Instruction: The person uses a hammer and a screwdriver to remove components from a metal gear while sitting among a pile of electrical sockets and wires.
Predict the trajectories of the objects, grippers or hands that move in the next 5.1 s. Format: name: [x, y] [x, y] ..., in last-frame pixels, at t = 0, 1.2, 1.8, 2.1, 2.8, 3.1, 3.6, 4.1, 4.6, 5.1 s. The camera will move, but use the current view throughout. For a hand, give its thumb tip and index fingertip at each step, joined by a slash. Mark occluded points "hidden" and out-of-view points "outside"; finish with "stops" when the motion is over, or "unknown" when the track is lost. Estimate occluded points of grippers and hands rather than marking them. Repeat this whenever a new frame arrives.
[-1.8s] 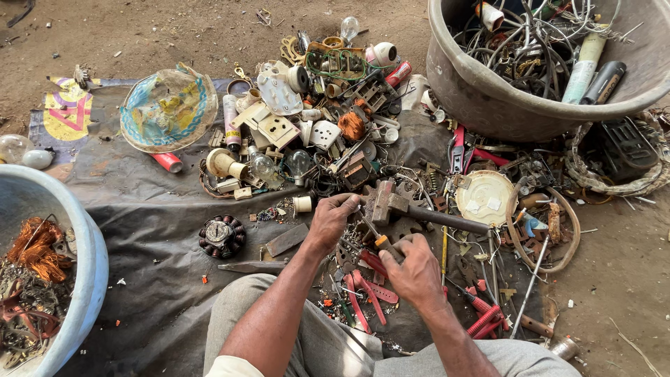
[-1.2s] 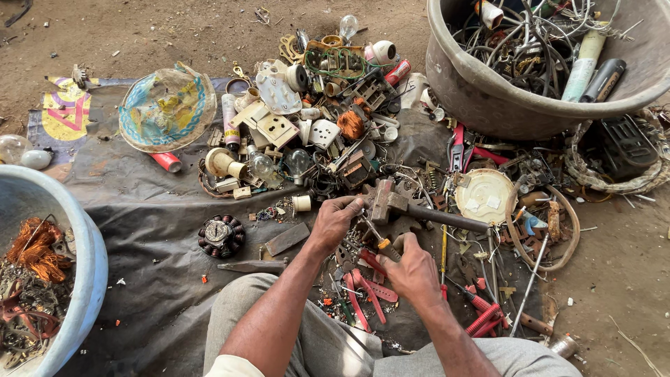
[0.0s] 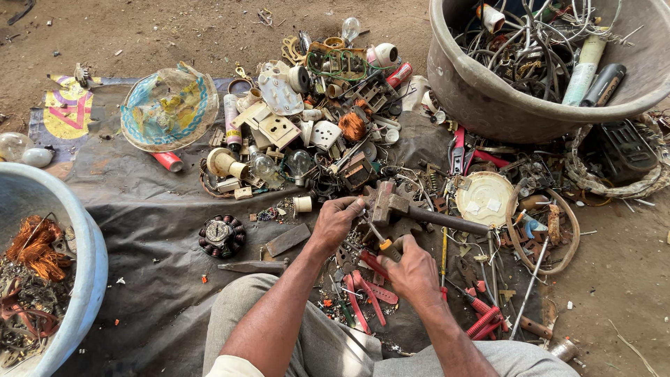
screwdriver with black and orange handle: [387, 247] [386, 245] [388, 247] [386, 245] [401, 244] stops
small metal component: [363, 207] [362, 206] [362, 210] [361, 208] [360, 207] [377, 226] stops
left hand: [362, 200]/[366, 205] [360, 198]/[366, 202] [362, 201]/[366, 203] [360, 198]/[366, 203] [354, 193]/[365, 200] [377, 216]/[387, 223] stops
right hand: [381, 260]/[396, 249] [382, 255]/[392, 243] [379, 259]/[398, 245] [379, 256]/[393, 244] [383, 245]/[389, 245] [381, 235]/[383, 234] stops

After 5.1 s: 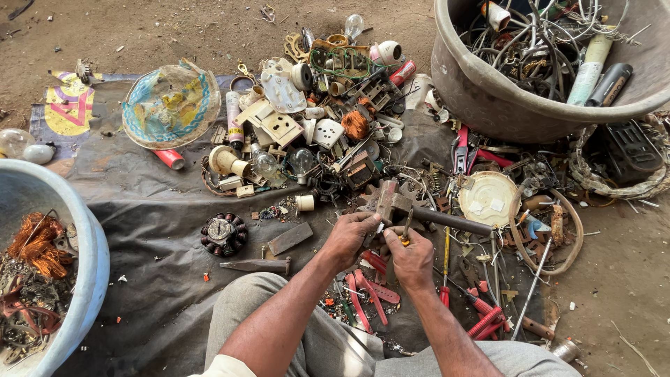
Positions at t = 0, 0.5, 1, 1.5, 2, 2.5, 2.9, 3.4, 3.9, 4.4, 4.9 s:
screwdriver with black and orange handle: [402, 243] [398, 249] [399, 248] [403, 247] [394, 245] [383, 272] [380, 271] [371, 284] [368, 291] [391, 318] [395, 298]
small metal component: [380, 228] [381, 229] [382, 229] [384, 223] [377, 221] [352, 197] [353, 210] [345, 222] [342, 236] [355, 270] [365, 254]
left hand: [378, 215]/[386, 223] [381, 218]/[389, 225] [380, 219]/[388, 224] [375, 213]/[380, 218] [371, 206]/[385, 207] [346, 187]/[362, 193] [347, 186]/[356, 207] [346, 195]/[354, 215] [345, 210]/[351, 230] [359, 231]/[360, 252] [373, 228]/[371, 247]
right hand: [389, 233]/[386, 232] [389, 232]/[385, 235] [386, 233]/[384, 233] [392, 232]/[391, 226] [373, 238]/[373, 234] [375, 268]/[372, 243] [369, 261]/[367, 239] [361, 280]/[360, 253] [359, 295]/[358, 263] [383, 295]/[367, 295] [380, 289]/[364, 283]

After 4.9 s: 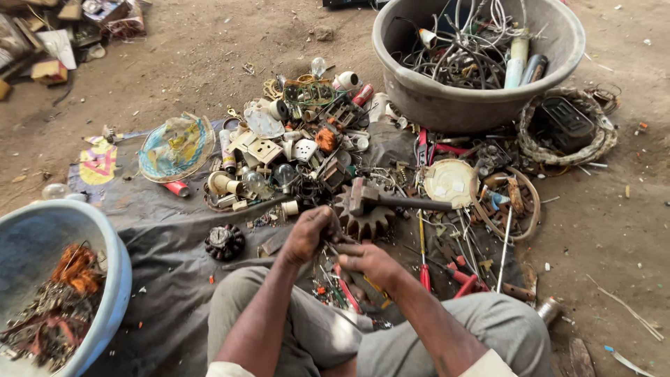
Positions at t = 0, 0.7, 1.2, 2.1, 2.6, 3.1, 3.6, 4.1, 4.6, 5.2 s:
screwdriver with black and orange handle: [357, 267] [353, 259] [354, 257] [343, 247] [342, 243] [336, 239] [344, 241] [346, 244] [346, 242] [344, 238]
small metal component: [327, 231] [329, 219] [330, 220] [323, 217] stops
left hand: [329, 208]/[331, 226] [330, 200]/[336, 216] [333, 202]/[339, 215] [324, 198]/[331, 212] [321, 195]/[330, 207] [315, 193]/[324, 205] [321, 192]/[329, 207] stops
right hand: [342, 259]/[331, 259] [347, 256]/[343, 238] [351, 255]/[349, 260] [343, 263]/[347, 242] [342, 253]/[348, 238] [341, 248]/[347, 240] [347, 247]/[355, 247] [347, 250]/[348, 246] [349, 242]/[342, 242] [345, 248]/[351, 235]

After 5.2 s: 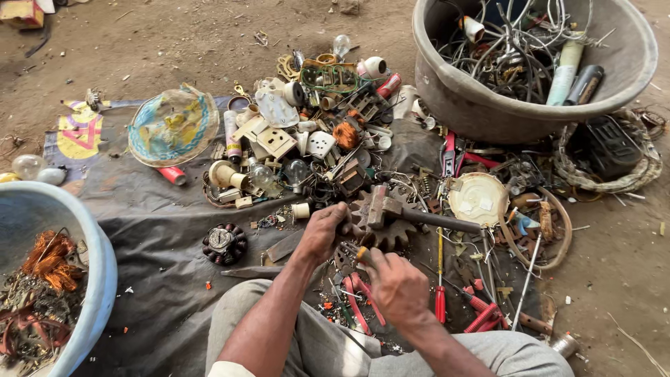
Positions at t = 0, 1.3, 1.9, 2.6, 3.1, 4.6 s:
screwdriver with black and orange handle: [365, 257] [374, 255] stops
small metal component: [343, 225] [335, 219] [348, 211] [352, 211] [350, 209] [344, 207]
left hand: [342, 203]/[348, 220] [339, 201]/[349, 204] [345, 211]/[355, 206] [350, 214]/[353, 198] [350, 213]/[350, 199] [343, 206]/[353, 205]
right hand: [367, 269]/[373, 253] [385, 248]/[372, 255] [391, 246]/[379, 253] stops

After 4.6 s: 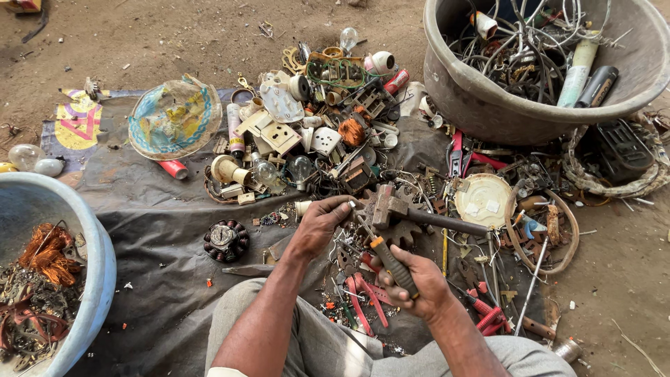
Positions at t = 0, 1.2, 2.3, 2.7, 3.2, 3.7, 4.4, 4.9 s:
screwdriver with black and orange handle: [384, 253] [387, 259] [384, 246] [390, 246] [386, 248] [388, 247] [385, 247] [404, 238]
right hand: [398, 247]/[378, 263] [398, 255]/[380, 249] [389, 256]/[391, 243] [384, 260]/[397, 240] [378, 262]/[382, 253] [385, 261]/[394, 245] [380, 258]/[386, 246] [396, 247]/[405, 238]

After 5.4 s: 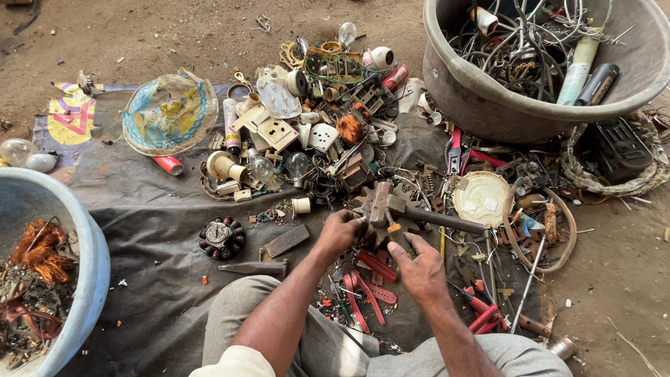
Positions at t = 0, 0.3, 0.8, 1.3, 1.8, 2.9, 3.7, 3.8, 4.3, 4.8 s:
screwdriver with black and orange handle: [399, 237] [398, 245] [391, 226] [388, 223] [392, 221] [395, 227] [398, 227] [398, 228] [399, 225] [390, 219]
right hand: [391, 245]/[406, 231] [399, 254]/[405, 239] [391, 231]/[395, 225] [389, 228]/[395, 223] [393, 228]/[401, 218] [397, 231]/[404, 224] [401, 231]/[409, 223] [400, 231]/[408, 222] [404, 224]/[416, 237] [408, 232]/[395, 210]

